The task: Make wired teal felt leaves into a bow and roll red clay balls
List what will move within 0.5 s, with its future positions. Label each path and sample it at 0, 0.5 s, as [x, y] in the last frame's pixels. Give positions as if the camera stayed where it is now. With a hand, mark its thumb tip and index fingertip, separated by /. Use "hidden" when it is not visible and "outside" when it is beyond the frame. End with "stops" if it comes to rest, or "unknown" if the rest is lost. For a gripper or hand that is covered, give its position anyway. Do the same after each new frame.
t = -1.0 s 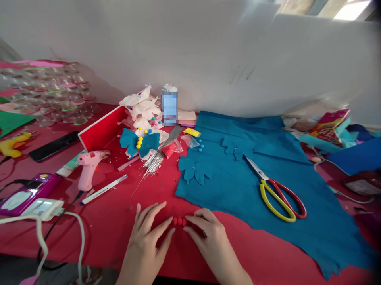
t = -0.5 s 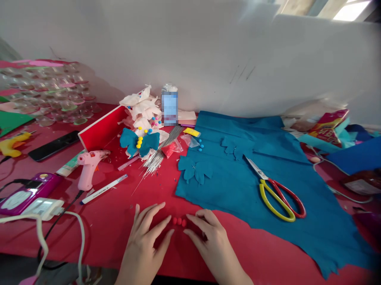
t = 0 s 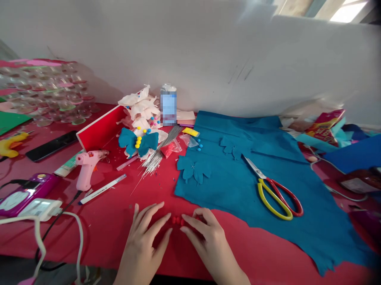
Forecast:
left hand: [165, 228]/[172, 215] [180, 244]/[181, 219]
right hand: [186, 226]/[180, 218] [196, 243]/[188, 224]

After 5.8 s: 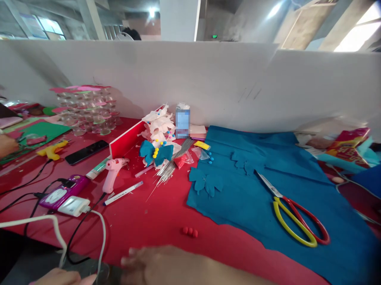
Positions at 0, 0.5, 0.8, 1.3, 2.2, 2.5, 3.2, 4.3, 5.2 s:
red clay ball (larger piece): hidden [164, 247] [202, 240] [217, 230] [223, 221] [221, 216] [228, 225] [249, 233] [262, 248]
right hand: [131, 281]/[125, 265] outside/[162, 229] [198, 249]/[192, 229] [217, 234]/[210, 223] [217, 229]/[219, 220] [225, 221]/[214, 211] [223, 230]/[217, 221] [247, 236]/[241, 225] [261, 248]/[253, 240]

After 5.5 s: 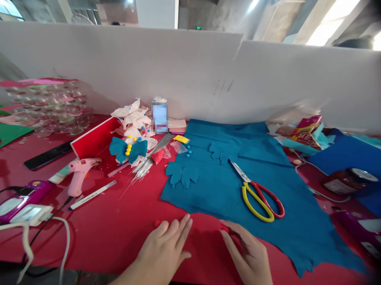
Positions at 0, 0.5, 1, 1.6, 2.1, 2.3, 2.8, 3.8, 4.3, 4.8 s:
red clay ball (smaller piece): hidden [188, 243] hidden hidden hidden hidden hidden hidden [191, 236] [191, 235]
left hand: [192, 254]/[191, 225] [186, 254]/[199, 243] [174, 239]/[184, 218] [180, 255]/[184, 233] [182, 252]/[191, 226] [190, 273]/[198, 243] [195, 258]/[195, 230] [189, 253]/[190, 227] [191, 254]/[200, 233] [191, 254]/[198, 230]

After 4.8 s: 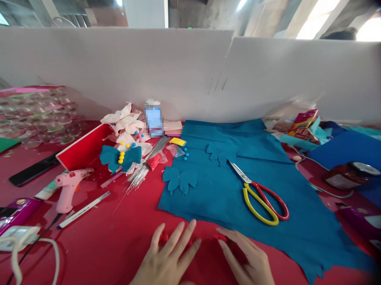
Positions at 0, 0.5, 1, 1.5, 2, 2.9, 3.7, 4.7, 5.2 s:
red clay ball (larger piece): [221, 237] [221, 238] [207, 243] [200, 245] [191, 247] [214, 262] [214, 250] [229, 249] [212, 256]
left hand: [192, 270]/[199, 241] [196, 277]/[202, 243] [182, 244]/[189, 227] [197, 252]/[203, 247] [199, 253]/[199, 251] [199, 259]/[195, 262] [195, 256]/[199, 236] [208, 251]/[213, 237] [176, 251]/[182, 244]
right hand: [221, 243]/[215, 231] [221, 243]/[214, 231] [209, 247]/[205, 237] [204, 263]/[195, 250] [200, 263]/[193, 242] [202, 270]/[216, 261] [205, 257]/[203, 242] [232, 253]/[228, 244] [219, 274]/[206, 249]

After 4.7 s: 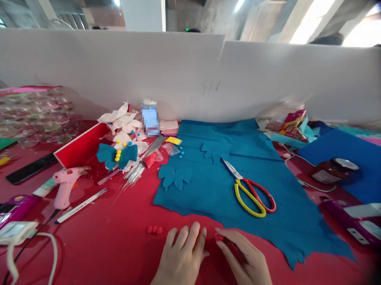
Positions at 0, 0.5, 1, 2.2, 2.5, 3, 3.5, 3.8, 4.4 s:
red clay ball (larger piece): [218, 237] [201, 243] hidden hidden [202, 238] [200, 231] hidden hidden hidden
left hand: [200, 241]/[204, 228] [168, 238]/[175, 233] [123, 222]/[127, 221] [120, 225]/[126, 226] [122, 224]/[127, 224] stops
right hand: [220, 241]/[217, 233] [208, 258]/[196, 236] [198, 277]/[185, 255] [205, 260]/[197, 237] [209, 261]/[200, 233] [202, 243]/[197, 227] [204, 249]/[193, 225] [203, 254]/[191, 231] [205, 250]/[192, 228]

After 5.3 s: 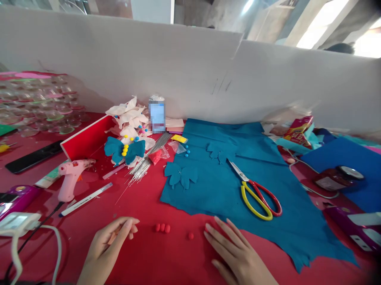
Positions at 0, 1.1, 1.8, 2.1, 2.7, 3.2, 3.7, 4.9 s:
left hand: [132, 221]/[136, 222] [131, 221]/[135, 222] [133, 221]/[137, 223] [133, 220]/[137, 224] [133, 220]/[137, 222] [132, 219]/[134, 215] [170, 173]/[164, 182] [167, 157]/[161, 149]
right hand: [212, 254]/[199, 231] [221, 241]/[211, 227] [208, 239]/[200, 226] [207, 238]/[199, 225] [204, 238]/[198, 232] [218, 236]/[211, 229] [208, 166]/[203, 161] [195, 159]/[193, 158]

